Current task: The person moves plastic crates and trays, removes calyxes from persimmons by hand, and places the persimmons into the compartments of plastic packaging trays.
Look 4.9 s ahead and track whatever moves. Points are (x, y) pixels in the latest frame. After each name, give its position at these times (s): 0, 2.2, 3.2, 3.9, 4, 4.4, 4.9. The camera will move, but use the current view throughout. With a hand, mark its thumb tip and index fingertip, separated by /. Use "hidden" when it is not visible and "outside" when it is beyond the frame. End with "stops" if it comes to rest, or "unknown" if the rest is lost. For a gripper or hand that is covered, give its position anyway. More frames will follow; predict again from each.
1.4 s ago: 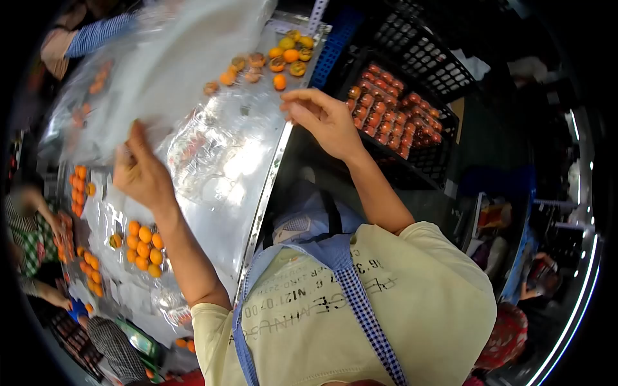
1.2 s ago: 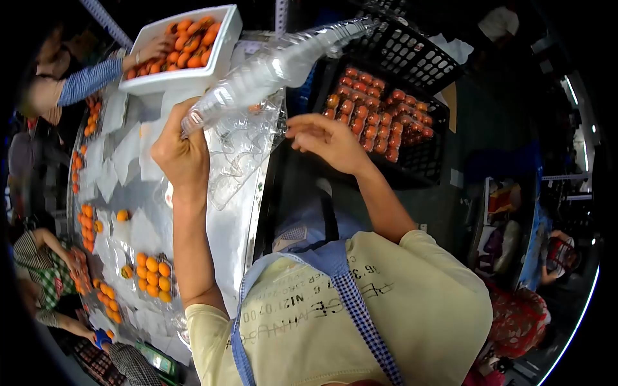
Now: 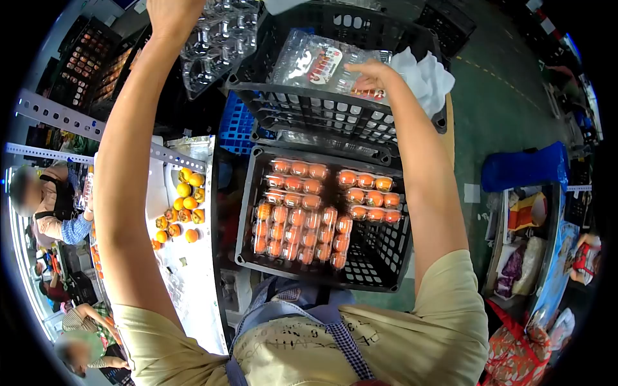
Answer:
clear plastic bag with red label: (148, 340) (148, 340) (148, 340) (160, 307) (155, 304) (138, 281) (144, 274)
clear plastic tray of persimmons: hidden hidden (365, 217) (377, 269) (352, 269) (213, 283) (198, 307)
clear plastic tray wrapper with red label: hidden hidden (365, 217) (377, 269) (352, 269) (213, 283) (198, 307)
left hand: outside (274, 149)/(278, 127) (192, 328)/(188, 323) (172, 313)/(178, 314) (170, 312)/(175, 314) (150, 298)/(157, 295) (186, 333)/(189, 329)
right hand: (343, 66)/(353, 74) (342, 230)/(352, 214) (358, 238)/(364, 225) (388, 321)/(396, 294) (364, 327)/(371, 295) (204, 303)/(204, 286) (183, 300)/(184, 295)

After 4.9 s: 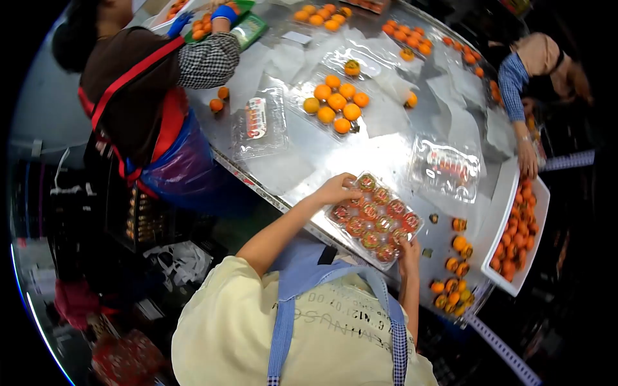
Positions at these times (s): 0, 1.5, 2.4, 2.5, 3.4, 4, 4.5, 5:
clear plastic tray of persimmons: (375, 220) (362, 205) (362, 205) (362, 205) (371, 205) (371, 205) (370, 207) (369, 200)
clear plastic tray wrapper with red label: (375, 220) (362, 205) (362, 205) (362, 205) (371, 205) (374, 201) (372, 204) (372, 199)
left hand: (360, 193)/(355, 181) (349, 186)/(343, 170) (350, 186)/(343, 172) (347, 187)/(339, 171) (347, 213)/(345, 198) (371, 242)/(387, 230) (322, 203)/(326, 202) (331, 208)/(326, 204)
right hand: (402, 237)/(403, 230) (450, 343)/(446, 340) (482, 301)/(487, 298) (507, 280)/(513, 279) (362, 245)/(393, 219) (397, 221)/(391, 217) (343, 227)/(352, 203) (342, 209)/(346, 189)

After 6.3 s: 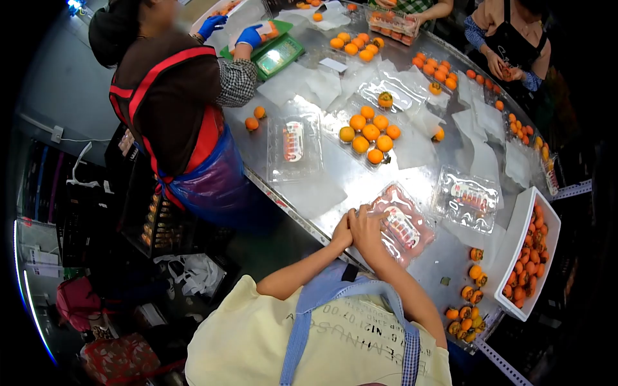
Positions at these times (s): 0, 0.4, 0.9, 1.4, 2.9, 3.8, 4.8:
clear plastic tray of persimmons: (399, 225) (399, 226) (395, 229) (404, 232) (398, 246) stops
clear plastic tray wrapper with red label: (401, 226) (402, 226) (398, 221) (410, 230) (470, 207) (469, 199) (469, 199)
thin white foam sheet: (399, 225) (399, 226) (395, 226) (401, 228) (404, 217) (398, 223) (415, 193)
left hand: (362, 223)/(357, 213) (362, 221)/(360, 212) (359, 223)/(356, 221) (365, 234)/(366, 235) (387, 201)/(379, 178) (398, 191)/(391, 192) (396, 169)/(396, 179)
right hand: (356, 221)/(359, 211) (358, 220)/(361, 213) (399, 207)/(403, 191) (381, 239)/(396, 220) (462, 196)/(461, 198) (456, 220)/(456, 225) (441, 200)/(448, 194)

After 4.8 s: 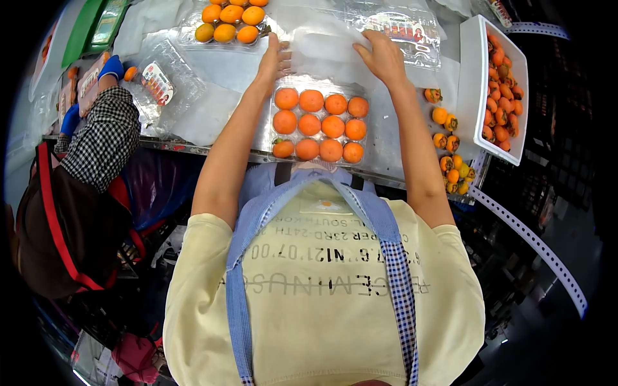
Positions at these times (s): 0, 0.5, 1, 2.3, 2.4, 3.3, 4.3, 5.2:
clear plastic tray wrapper with red label: (396, 34) (399, 36) (398, 26) (345, 43) stops
orange persimmon: (287, 98) (287, 98) (287, 98) (287, 98) (287, 98) (286, 117) (314, 118) (321, 121)
left hand: (278, 36)/(290, 46) (301, 52)/(287, 55) (303, 51)/(294, 57) (265, 111)/(262, 100) (265, 114)/(263, 104) (265, 114)/(295, 106) (318, 141)/(308, 103) (304, 116)/(319, 106)
right hand: (356, 45)/(363, 35) (404, 54)/(422, 58) (402, 39)/(409, 39) (310, 105)/(315, 85) (294, 105)/(296, 87) (295, 126)/(295, 97) (320, 122)/(319, 95) (317, 139)/(329, 102)

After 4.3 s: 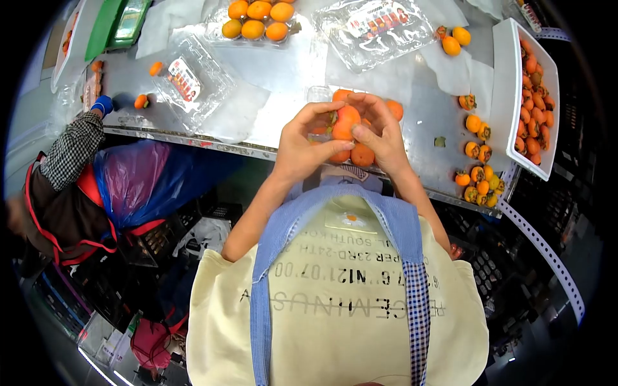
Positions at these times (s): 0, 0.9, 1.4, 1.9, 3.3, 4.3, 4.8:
orange persimmon: (347, 123) (352, 125) (415, 112) (543, 133) hidden hidden hidden
orange persimmon: (343, 96) (343, 96) (343, 96) (343, 96) (341, 100) (342, 131) (342, 129)
left hand: (349, 148)/(340, 106) (335, 120)/(352, 109) (329, 111)/(338, 100) (313, 115)/(316, 106) (317, 113)/(322, 104) (330, 158)/(328, 115) (335, 147)/(328, 107)
right hand: (352, 127)/(351, 97) (349, 145)/(362, 106) (402, 125)/(427, 103) (540, 127)/(547, 134) (339, 114)/(338, 89) (359, 131)/(336, 117) (350, 148)/(344, 113)

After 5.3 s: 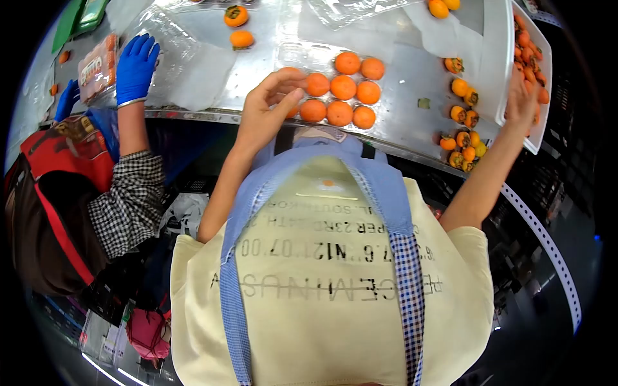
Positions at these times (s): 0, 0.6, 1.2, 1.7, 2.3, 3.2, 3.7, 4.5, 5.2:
orange persimmon: (348, 64) (340, 61) (331, 65) (329, 55) (336, 64) (361, 58) (516, 105) hidden hidden
orange persimmon: (372, 69) (372, 69) (372, 69) (372, 69) (372, 69) (372, 69) (372, 69) (368, 65) (347, 74)
left hand: (301, 93)/(302, 76) (297, 85)/(300, 73) (306, 48)/(337, 57) (322, 61)/(321, 35) (333, 83)/(325, 37) (320, 65)/(313, 38) (314, 64)/(312, 55) (302, 65)/(303, 57) (350, 94)/(353, 58)
right hand: (531, 80)/(517, 68) (341, 66)/(344, 50) (331, 87)/(345, 46) (335, 66)/(347, 30) (346, 65)/(336, 48) (362, 70)/(380, 44) (514, 101)/(525, 108) (368, 71)/(370, 57) (356, 80)/(355, 56)

